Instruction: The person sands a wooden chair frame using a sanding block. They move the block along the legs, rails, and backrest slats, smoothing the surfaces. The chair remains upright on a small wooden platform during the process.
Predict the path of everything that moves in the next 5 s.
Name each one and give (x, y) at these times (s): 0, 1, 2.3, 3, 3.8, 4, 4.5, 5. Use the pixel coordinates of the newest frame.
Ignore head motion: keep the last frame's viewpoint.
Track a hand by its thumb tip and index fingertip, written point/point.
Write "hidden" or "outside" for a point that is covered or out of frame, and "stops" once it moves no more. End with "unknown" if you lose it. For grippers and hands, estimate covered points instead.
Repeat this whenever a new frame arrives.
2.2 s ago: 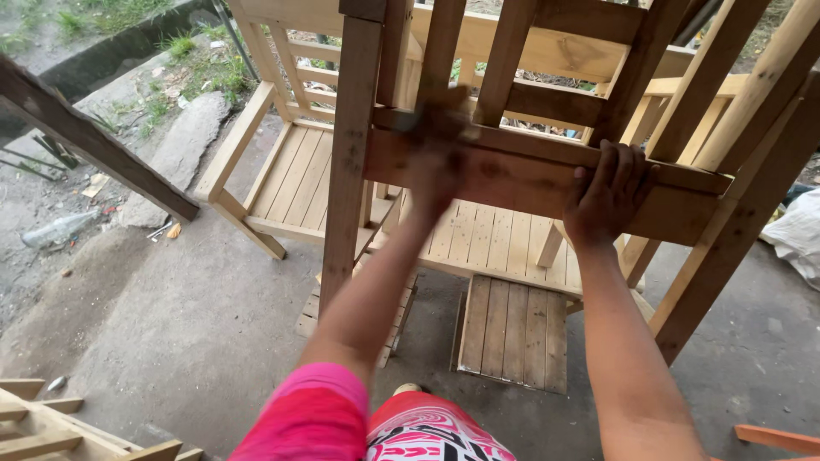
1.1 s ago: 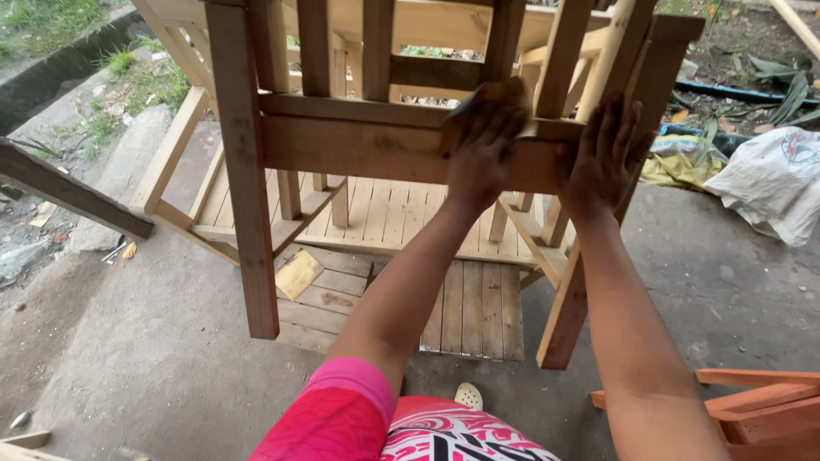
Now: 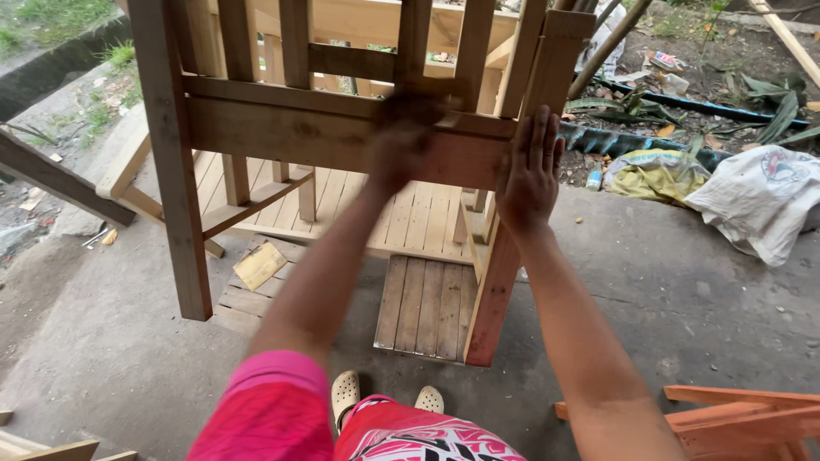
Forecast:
sanding block with brown sandpaper: (415, 108) (427, 136) (400, 143) (240, 130) (236, 114) (310, 147) (285, 138) (253, 128)
left hand: (441, 138)/(451, 126) (431, 162)/(440, 154) (405, 170)/(403, 140) (277, 145)/(261, 124) (281, 124)/(263, 95) (315, 153)/(311, 128) (312, 141)/(311, 114) (290, 136)/(286, 112)
right hand: (506, 153)/(529, 117) (525, 157)/(545, 121) (454, 152)/(462, 112) (369, 136)/(367, 95) (377, 136)/(376, 98) (377, 135)/(376, 97) (384, 134)/(378, 98) (390, 135)/(380, 103)

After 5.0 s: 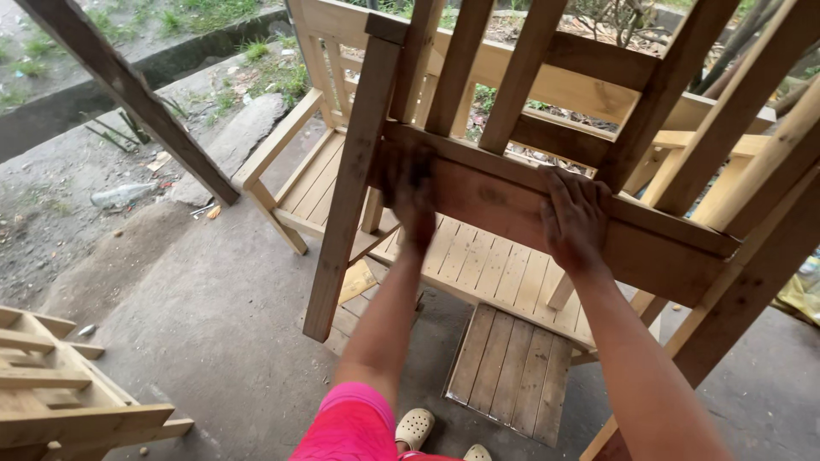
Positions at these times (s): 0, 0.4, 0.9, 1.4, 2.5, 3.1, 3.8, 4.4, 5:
sanding block with brown sandpaper: (405, 165) (543, 212) (564, 229) (441, 195) (579, 246) (607, 258) (512, 194) (386, 168) (456, 199)
left hand: (438, 180)/(440, 155) (561, 240)/(566, 213) (574, 231)/(573, 199) (461, 223)/(480, 212) (592, 273)/(635, 273) (614, 292)/(653, 280) (511, 209)/(527, 186) (436, 186)/(437, 162) (467, 201)/(460, 178)
right hand: (545, 203)/(544, 169) (603, 197)/(590, 170) (628, 231)/(632, 198) (652, 261)/(667, 226) (674, 275)/(709, 285) (671, 274)/(705, 285) (599, 195)/(619, 165) (599, 193)/(604, 183) (602, 192)/(607, 187)

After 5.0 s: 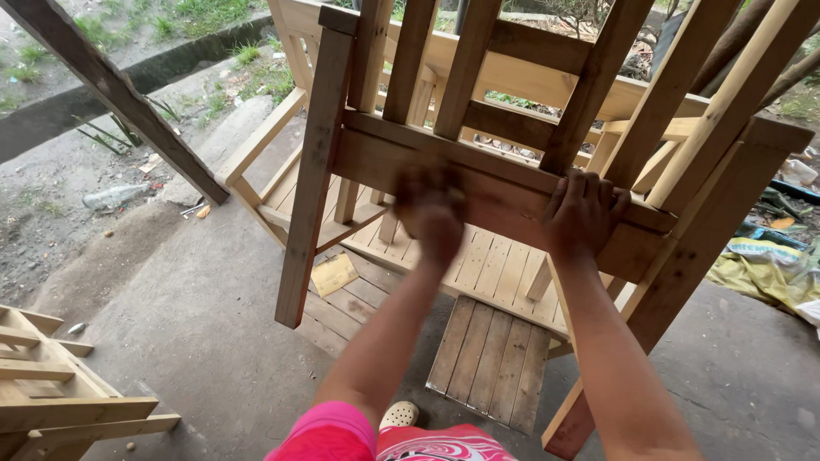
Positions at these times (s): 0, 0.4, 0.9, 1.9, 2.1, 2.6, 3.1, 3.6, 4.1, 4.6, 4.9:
sanding block with brown sandpaper: (427, 190) (425, 179) (472, 177) (511, 162) (380, 128) (406, 157) (434, 174) (396, 149) (364, 133) (375, 135) (503, 177)
left hand: (438, 191)/(430, 169) (434, 180)/(435, 162) (479, 191)/(486, 165) (522, 192)/(537, 166) (442, 154)/(446, 139) (433, 164)/(429, 136) (446, 179)/(440, 153) (416, 159)/(412, 136) (400, 143)/(392, 129) (417, 156)/(415, 153) (522, 207)/(524, 197)
right hand: (564, 179)/(569, 174) (565, 178)/(571, 178) (565, 178)/(570, 177) (573, 185)/(578, 181) (573, 186)/(576, 182) (570, 186)/(574, 183) (571, 185)/(575, 187) (571, 184)/(574, 184) (570, 183)/(573, 180) (580, 215)/(593, 182) (587, 222)/(605, 188)

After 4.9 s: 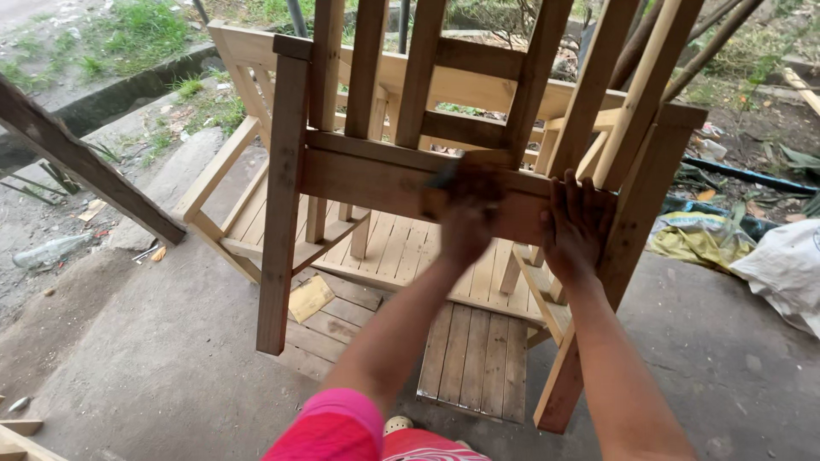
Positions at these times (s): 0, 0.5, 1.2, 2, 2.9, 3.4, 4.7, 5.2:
sanding block with brown sandpaper: (464, 181) (393, 176) (440, 180) (531, 180) (550, 211) (532, 236) (535, 232) (547, 195)
left hand: (485, 205)/(485, 196) (426, 194)/(428, 185) (471, 203)/(470, 190) (522, 215)/(522, 209) (547, 243)/(567, 228) (552, 264)/(570, 248) (574, 242)/(582, 217) (579, 231)/(588, 202)
right hand: (544, 213)/(555, 180) (547, 213)/(555, 177) (570, 241)/(584, 208) (587, 244)/(598, 211) (589, 246)/(609, 217) (599, 252)/(618, 220) (597, 233)/(604, 200) (595, 233)/(602, 201)

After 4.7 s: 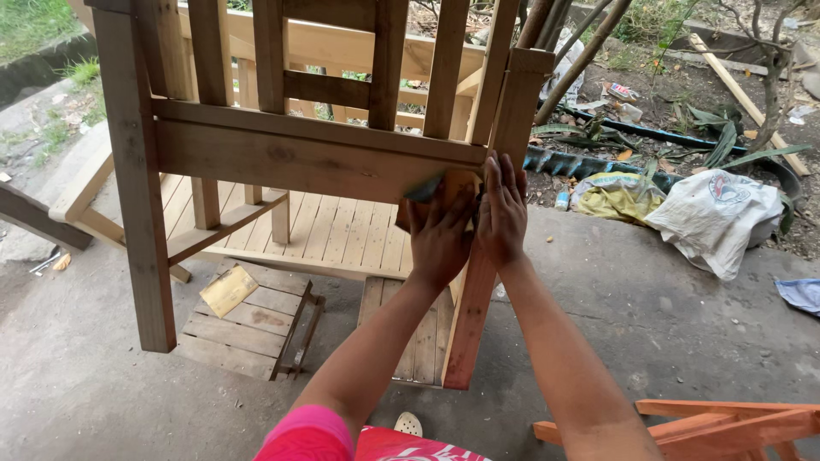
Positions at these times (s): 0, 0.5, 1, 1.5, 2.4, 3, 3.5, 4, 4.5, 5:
sanding block with brown sandpaper: (438, 197) (444, 158) (447, 151) (342, 164) (380, 183) (291, 187) (450, 175) (323, 177) (321, 177) (216, 161)
left hand: (476, 203)/(480, 177) (477, 192)/(482, 162) (480, 192)/(481, 163) (365, 183)/(360, 155) (395, 202)/(399, 182) (322, 199)/(314, 178) (462, 199)/(468, 182) (347, 168)/(333, 140) (345, 163)/(346, 153) (254, 139)/(250, 132)
right hand: (493, 191)/(493, 158) (491, 192)/(492, 160) (492, 193)/(492, 159) (498, 195)/(494, 163) (500, 194)/(495, 159) (502, 191)/(499, 158) (493, 191)/(503, 154) (425, 154)/(424, 124) (428, 157)/(428, 135) (431, 156)/(430, 135)

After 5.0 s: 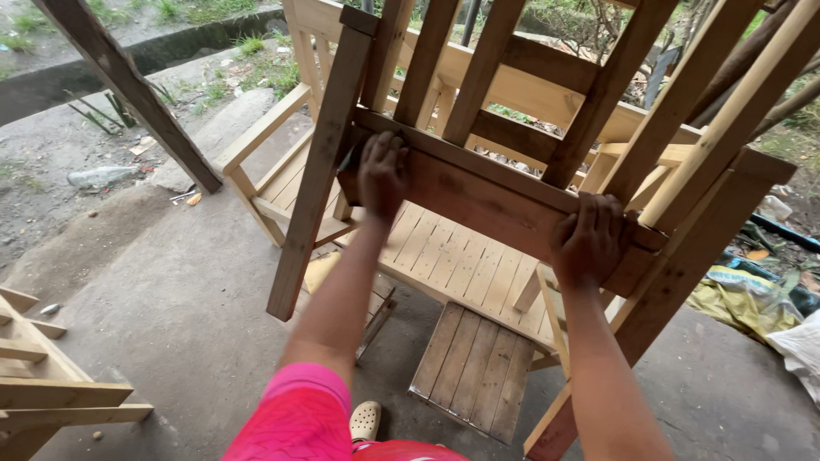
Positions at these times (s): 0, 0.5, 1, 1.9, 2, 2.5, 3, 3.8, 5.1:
sanding block with brown sandpaper: (368, 163) (379, 169) (372, 177) (388, 192) (434, 215) (424, 202) (405, 192) (430, 215) (368, 183)
left hand: (406, 152)/(404, 144) (420, 182)/(430, 165) (419, 196)/(419, 174) (414, 203)/(418, 180) (429, 221)/(441, 199) (426, 209)/(438, 192) (426, 209)/(433, 198) (431, 222)/(441, 208) (394, 186)/(394, 162)
right hand: (575, 214)/(581, 193) (584, 216)/(590, 201) (586, 216)/(594, 201) (532, 186)/(556, 186) (533, 187)/(556, 187) (528, 188)/(554, 182) (517, 188)/(545, 181) (508, 186)/(533, 181) (520, 186)/(544, 183)

